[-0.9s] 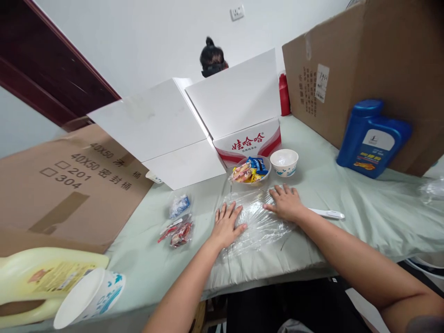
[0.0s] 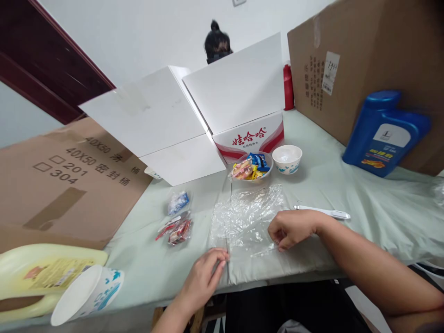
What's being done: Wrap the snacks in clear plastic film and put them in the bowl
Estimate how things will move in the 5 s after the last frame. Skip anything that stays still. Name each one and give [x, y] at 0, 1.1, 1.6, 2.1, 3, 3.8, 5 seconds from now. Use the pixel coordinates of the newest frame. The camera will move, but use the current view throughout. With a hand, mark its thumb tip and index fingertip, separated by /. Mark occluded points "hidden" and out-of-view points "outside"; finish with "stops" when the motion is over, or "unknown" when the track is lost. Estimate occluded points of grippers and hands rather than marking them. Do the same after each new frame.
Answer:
clear plastic film sheet: [248, 225] [251, 215] [254, 211] [251, 210] [266, 205] [257, 207] [254, 208]
left hand: [222, 263]/[225, 265] [226, 208]/[227, 206] [229, 211]/[227, 209] [221, 206]/[221, 206] [247, 224]/[246, 204] [241, 238]/[235, 226] [228, 209]/[227, 210]
right hand: [283, 251]/[281, 246] [274, 196]/[275, 197] [276, 191]/[279, 193] [278, 191]/[281, 192] [289, 182]/[292, 181] [283, 230]/[278, 219] [277, 197]/[279, 197]

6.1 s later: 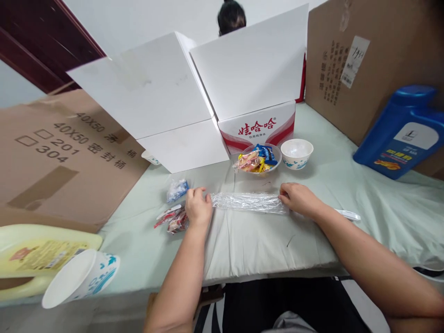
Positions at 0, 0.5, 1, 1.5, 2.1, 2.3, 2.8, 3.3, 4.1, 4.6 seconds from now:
clear plastic film sheet: [247, 202] [271, 226] [276, 221] [275, 223] [268, 219] [262, 218] [248, 208] [256, 214] [249, 211] [262, 183]
left hand: [211, 196]/[211, 191] [263, 229]/[271, 224] [261, 242]/[283, 247] [260, 238]/[279, 243] [252, 211]/[257, 195] [262, 216]/[261, 206] [246, 198]/[243, 195] [256, 208]/[253, 203] [249, 204]/[247, 202] [239, 200]/[242, 201]
right hand: [281, 197]/[281, 198] [314, 255]/[282, 243] [267, 201]/[268, 201] [263, 202]/[262, 202] [264, 194]/[265, 195] [263, 197]/[264, 192] [258, 222]/[252, 224] [258, 210]/[263, 206] [258, 226]/[250, 215] [275, 190]/[264, 190]

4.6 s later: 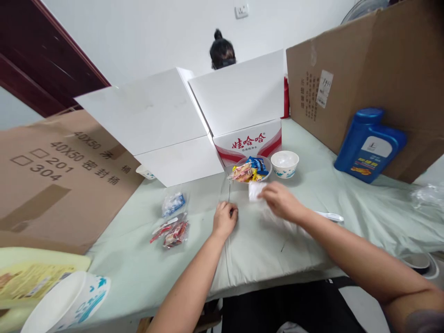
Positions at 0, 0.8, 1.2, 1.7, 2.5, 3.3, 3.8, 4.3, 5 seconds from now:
clear plastic film sheet: [256, 191] [286, 160] stops
clear plastic film sheet: [173, 203] [173, 203] [179, 205] [200, 197] [257, 213] [242, 212] [251, 209] [246, 209] [254, 237]
blue snack packets: [175, 203] [175, 203] [179, 206] [201, 198] [255, 215] [251, 215] [254, 214] [253, 213] [254, 218]
left hand: [235, 209]/[238, 209] [236, 210]/[238, 209] [187, 198]/[183, 191] [196, 197]/[200, 196] [258, 223]/[255, 212] [222, 204]/[219, 200] [231, 207]/[233, 206] [228, 204]/[234, 200] [245, 227]/[244, 218]
right hand: [268, 197]/[257, 198] [295, 205]/[299, 203] [293, 205]/[296, 204] [292, 205]/[295, 205] [280, 209]/[272, 205] [265, 214]/[263, 203] [279, 199]/[278, 199] [261, 206]/[258, 190] [274, 232]/[274, 233]

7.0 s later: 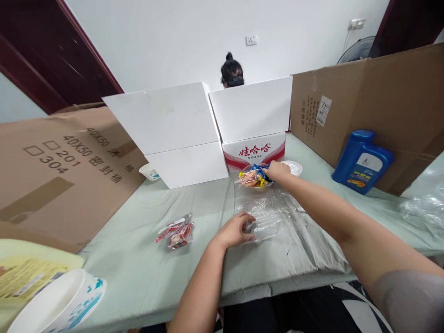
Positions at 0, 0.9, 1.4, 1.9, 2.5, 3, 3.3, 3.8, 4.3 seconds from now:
clear plastic film sheet: [267, 217] [268, 247] [271, 244] [267, 246] [254, 232] [254, 231] [256, 231] [258, 231] [265, 234]
left hand: [254, 239]/[255, 222] [255, 227]/[257, 216] [264, 260]/[260, 249] [228, 278]/[226, 282] [222, 225]/[222, 227] [222, 223]/[218, 227] [222, 225]/[217, 228] [224, 226]/[218, 229] [228, 229]/[224, 231]
right hand: [263, 169]/[272, 166] [296, 295]/[268, 263] [314, 274]/[304, 267] [324, 267]/[320, 268] [283, 220]/[280, 220] [284, 219]/[282, 218] [292, 208]/[291, 205] [299, 246]/[289, 242] [301, 234]/[291, 232]

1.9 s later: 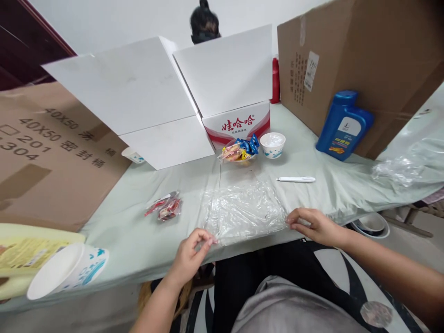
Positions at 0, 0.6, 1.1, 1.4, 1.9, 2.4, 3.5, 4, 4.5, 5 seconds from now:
clear plastic film sheet: [245, 212] [237, 203] [238, 201] [241, 202] [240, 201] [246, 203] [239, 205] [244, 206] [250, 216] [250, 210]
left hand: [210, 239]/[209, 242] [207, 198]/[207, 200] [208, 197]/[204, 201] [207, 199]/[204, 202] [209, 200]/[205, 203] [213, 202]/[210, 204] [225, 220]/[226, 205] [218, 240]/[220, 224] [214, 241]/[218, 243] [215, 209]/[214, 207]
right hand: [292, 224]/[289, 225] [264, 190]/[262, 190] [265, 189]/[264, 189] [271, 178]/[271, 175] [274, 210]/[266, 207] [276, 199]/[268, 199] unknown

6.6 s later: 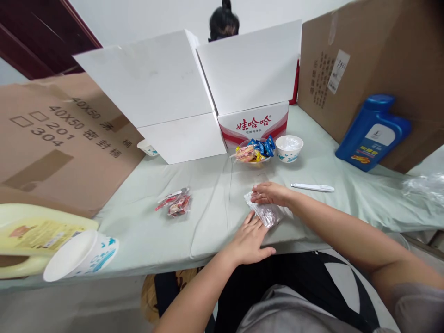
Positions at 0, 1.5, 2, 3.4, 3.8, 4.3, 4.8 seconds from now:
clear plastic film sheet: [265, 211] [259, 197] [261, 201] [261, 191] stops
left hand: [276, 252]/[277, 222] [257, 214]/[253, 219] [258, 224]/[261, 212] [255, 186]/[259, 182] [256, 186]/[258, 184] [257, 188]/[258, 188] [261, 198]/[264, 193]
right hand: [251, 187]/[253, 191] [259, 180]/[262, 180] [259, 188]/[259, 183] [267, 194]/[263, 190] [265, 183]/[261, 180] [262, 188]/[261, 186] [270, 178]/[269, 180]

